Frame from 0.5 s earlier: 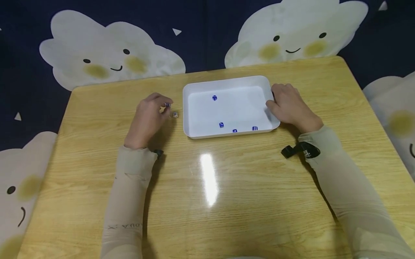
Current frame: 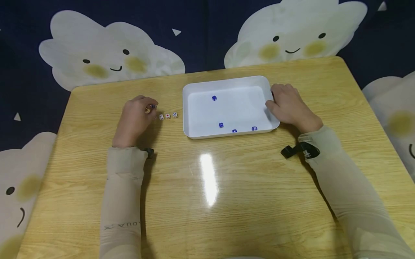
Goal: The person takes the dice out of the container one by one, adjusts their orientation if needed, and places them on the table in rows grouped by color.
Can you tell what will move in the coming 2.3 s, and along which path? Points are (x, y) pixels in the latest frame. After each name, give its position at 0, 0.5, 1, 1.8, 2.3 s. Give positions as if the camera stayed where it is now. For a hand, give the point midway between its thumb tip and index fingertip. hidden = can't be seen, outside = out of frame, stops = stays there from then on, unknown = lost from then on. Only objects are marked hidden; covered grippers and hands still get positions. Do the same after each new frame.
white die with blue pips: (151, 106) (144, 111) (145, 116) hidden hidden
left hand: (157, 106) (148, 111) (150, 116) (160, 107) (184, 108)

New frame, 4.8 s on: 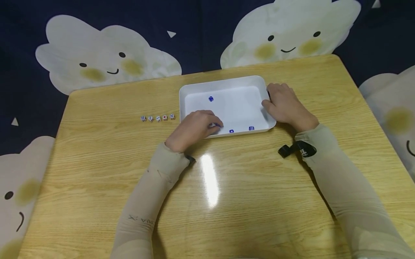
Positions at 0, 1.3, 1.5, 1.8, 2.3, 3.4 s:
blue die: (213, 125) (215, 123) (212, 122) (206, 123) (197, 120) (173, 112)
left hand: (223, 127) (220, 125) (216, 124) (211, 124) (203, 121) (180, 114)

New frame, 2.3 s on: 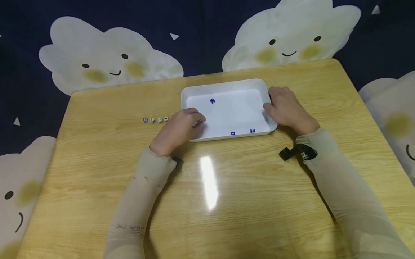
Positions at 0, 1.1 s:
blue die: (199, 122) (176, 113)
left hand: (205, 123) (182, 115)

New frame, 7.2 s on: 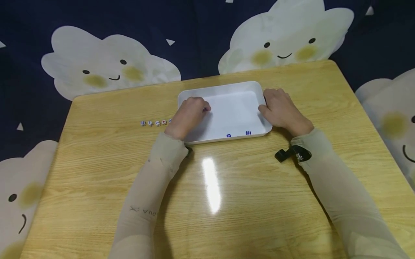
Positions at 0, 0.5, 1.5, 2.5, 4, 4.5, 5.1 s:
blue die: (205, 109) (200, 115) (192, 118) (167, 113) hidden hidden hidden
left hand: (210, 110) (205, 115) (199, 120) (174, 112) (168, 124) stops

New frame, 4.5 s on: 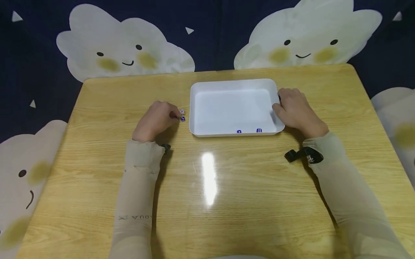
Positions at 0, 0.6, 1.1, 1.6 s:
left hand: (181, 119) (179, 118) (184, 113) (195, 111)

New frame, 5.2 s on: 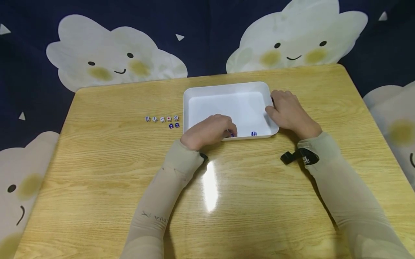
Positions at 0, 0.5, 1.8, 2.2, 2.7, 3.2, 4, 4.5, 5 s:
blue die: (231, 134) (230, 131) (230, 128) (227, 127) (227, 127) (227, 125) (225, 126) (218, 127) (210, 127)
left hand: (235, 137) (232, 134) (234, 131) (232, 130) (232, 130) (231, 128) (230, 128) (222, 129) (215, 129)

